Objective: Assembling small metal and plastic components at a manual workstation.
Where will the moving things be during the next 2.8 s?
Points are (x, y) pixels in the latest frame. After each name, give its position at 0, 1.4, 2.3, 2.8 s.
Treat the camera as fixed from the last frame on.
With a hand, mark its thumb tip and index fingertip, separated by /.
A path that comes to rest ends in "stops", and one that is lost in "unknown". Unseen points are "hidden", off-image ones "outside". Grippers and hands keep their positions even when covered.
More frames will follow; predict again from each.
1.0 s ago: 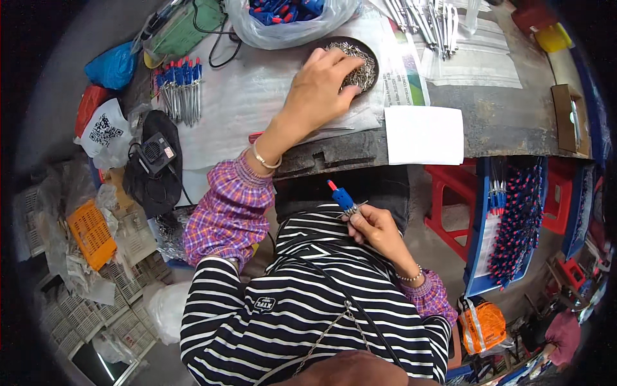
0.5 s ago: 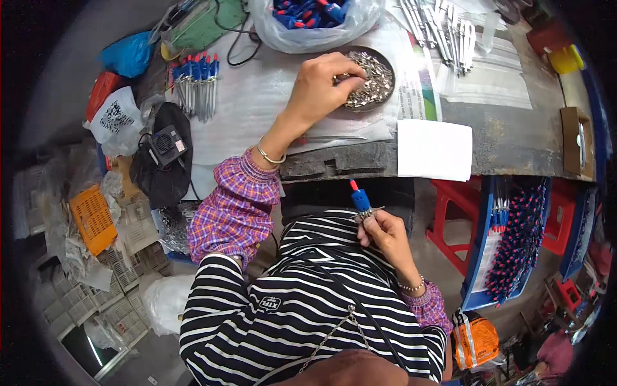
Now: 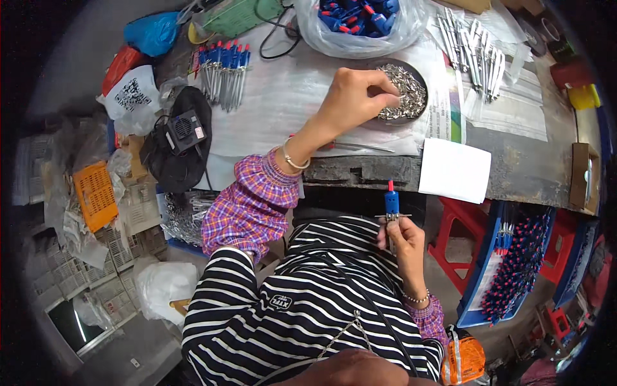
left hand: (391, 100)/(393, 96) (380, 195)/(389, 188) (376, 148)/(387, 127) (375, 94)/(379, 89)

